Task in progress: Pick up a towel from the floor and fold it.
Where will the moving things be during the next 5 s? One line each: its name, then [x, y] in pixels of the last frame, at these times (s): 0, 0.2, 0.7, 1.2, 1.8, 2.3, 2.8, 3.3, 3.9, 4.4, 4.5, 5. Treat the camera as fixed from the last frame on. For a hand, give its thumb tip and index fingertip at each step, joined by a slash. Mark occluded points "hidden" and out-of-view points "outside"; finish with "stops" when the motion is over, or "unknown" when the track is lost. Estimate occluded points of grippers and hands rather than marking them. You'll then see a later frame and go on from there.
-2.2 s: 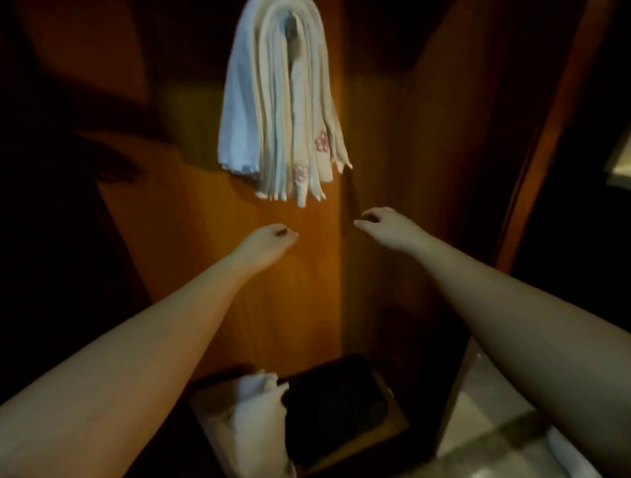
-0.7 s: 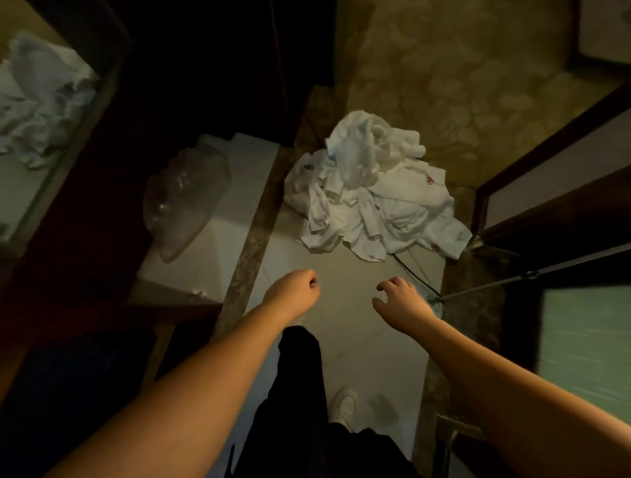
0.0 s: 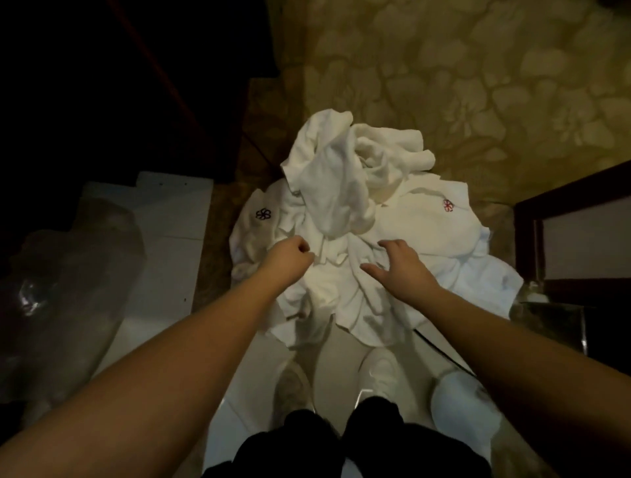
white towel with red flower: [337, 182] [337, 182] [341, 174] [390, 159] hidden hidden hidden hidden hidden hidden hidden hidden
left hand: [311, 252]/[307, 255] [319, 222]/[315, 222] [325, 198]/[323, 202] [355, 137]/[363, 145] unknown
right hand: [363, 267]/[381, 247] [353, 231]/[366, 211] [342, 224]/[356, 185] [340, 214]/[381, 161] unknown

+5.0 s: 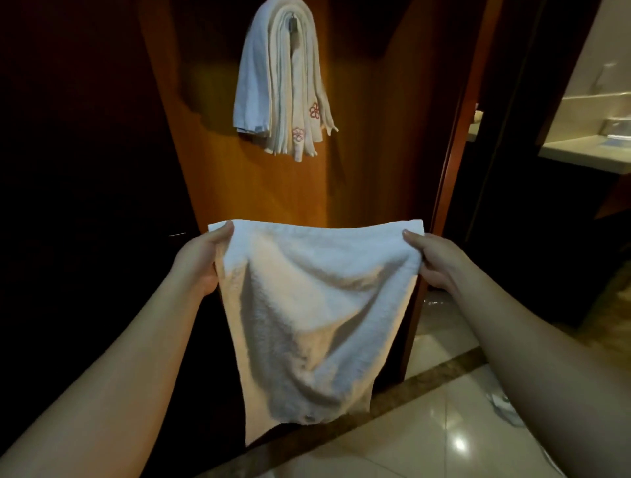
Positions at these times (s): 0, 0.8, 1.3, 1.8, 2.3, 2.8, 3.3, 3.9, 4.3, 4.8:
white towel with red flower: [314, 315] [350, 363] [330, 377] [331, 348] [349, 343] [332, 320] [331, 313] [334, 279] [351, 300] [338, 325]
left hand: [237, 223]/[244, 233] [341, 299]/[350, 302] [336, 316]/[352, 309] [315, 316]/[310, 293] [302, 319]/[300, 301] [290, 250]/[295, 248] [280, 212]/[292, 219] [268, 174]/[294, 177] [302, 229]/[322, 231] [308, 274]/[317, 275]
right hand: [401, 236]/[397, 239] [359, 291]/[342, 303] [332, 336]/[340, 292] [352, 298]/[340, 276] [386, 277]/[366, 262] [407, 254]/[393, 252] [404, 231]/[390, 226] [416, 174]/[401, 167] [405, 212]/[379, 220] [381, 270]/[364, 271]

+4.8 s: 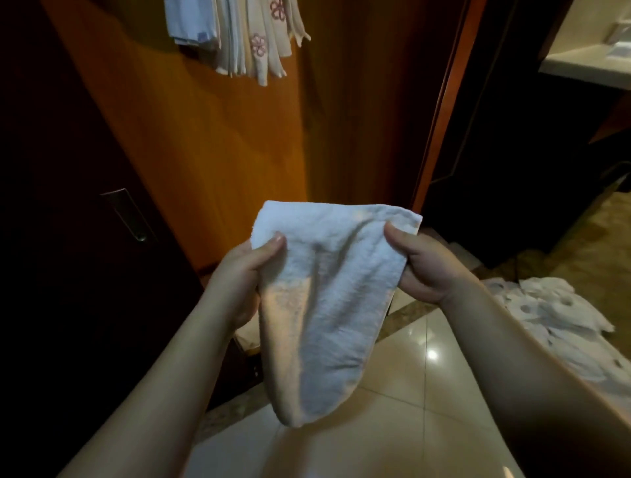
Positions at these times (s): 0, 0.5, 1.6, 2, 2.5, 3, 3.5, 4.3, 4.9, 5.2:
white towel with red flower: [327, 296] [329, 320] [323, 325] [335, 322] [339, 307] [344, 288] [308, 250] [320, 216] [312, 225] [313, 218]
left hand: [286, 237]/[298, 237] [277, 280]/[290, 269] [317, 303]/[328, 288] [322, 279]/[327, 268] unknown
right hand: [379, 226]/[355, 226] [371, 244]/[345, 256] [330, 303]/[310, 296] [325, 303]/[315, 298] unknown

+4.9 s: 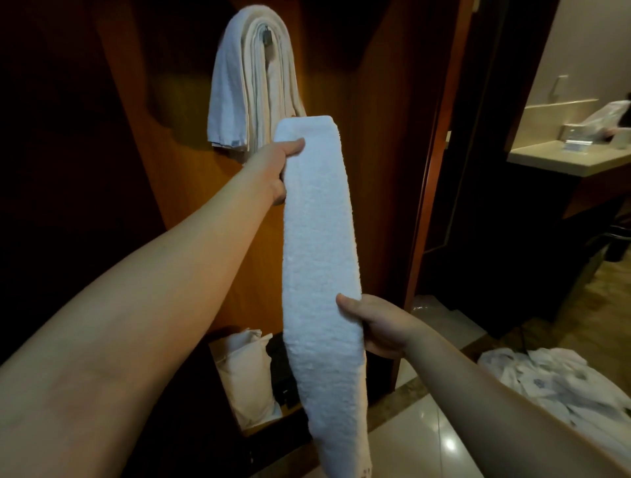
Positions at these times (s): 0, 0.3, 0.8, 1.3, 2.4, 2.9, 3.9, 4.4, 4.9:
white towel with red flower: [321, 291] [323, 285] [325, 290] [337, 280] [328, 238] [348, 252] [323, 271] [324, 277] [328, 267]
left hand: [310, 150]/[294, 154] [311, 144]/[296, 150] [309, 159]/[298, 166] [307, 248]/[308, 250] [311, 311]/[301, 290] [257, 315]/[251, 317] [209, 315]/[210, 314] [231, 328]/[218, 339] [259, 363]/[255, 343]
right hand: [330, 303]/[315, 311] [328, 322]/[312, 313] [334, 306]/[317, 311] [345, 232]/[327, 246] [324, 204]/[322, 223] [390, 194]/[390, 199] [393, 226]/[379, 224] [392, 235]/[374, 233] [383, 225]/[364, 220]

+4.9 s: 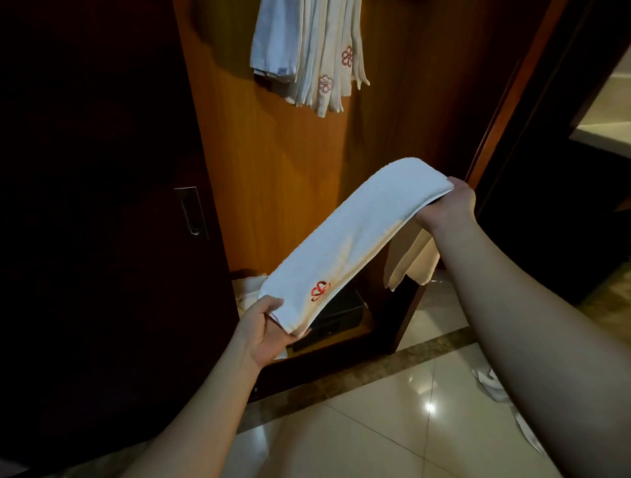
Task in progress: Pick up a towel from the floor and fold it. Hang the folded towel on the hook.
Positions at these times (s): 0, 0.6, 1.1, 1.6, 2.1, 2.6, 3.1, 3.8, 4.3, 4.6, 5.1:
white towel with red flower: [373, 219] [366, 177] [356, 101] [369, 30] outside outside outside outside [236, 23] stops
left hand: [290, 303]/[286, 285] [312, 294]/[313, 287] [343, 133]/[394, 140] [346, 7]/[372, 11] outside outside outside outside [264, 1]/[275, 36] [294, 51]/[298, 66] [356, 180]/[351, 175]
right hand: [441, 182]/[418, 174] [430, 123]/[410, 120] [407, 29]/[384, 43] outside outside outside outside outside [369, 20]/[357, 44] [367, 68]/[362, 76] [381, 197]/[380, 194]

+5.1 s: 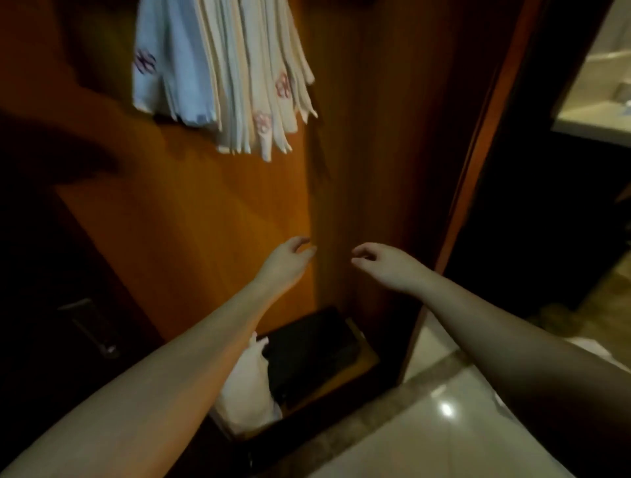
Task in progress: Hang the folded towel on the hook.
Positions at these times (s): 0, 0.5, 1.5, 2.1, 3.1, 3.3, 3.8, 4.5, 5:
white towel: hidden [517, 402] [517, 402] [517, 402] [526, 405] [531, 389] [562, 322] outside outside
left hand: [315, 243]/[309, 232] [395, 378]/[393, 366] [568, 385]/[558, 383] [544, 372]/[532, 372] [513, 398]/[512, 399] [525, 377]/[527, 377] [573, 314]/[577, 316] [627, 219]/[620, 218] outside
right hand: [351, 258]/[350, 250] [437, 416]/[440, 404] outside [587, 405]/[593, 414] [543, 406]/[544, 407] [550, 397]/[549, 395] [574, 323]/[571, 308] outside outside

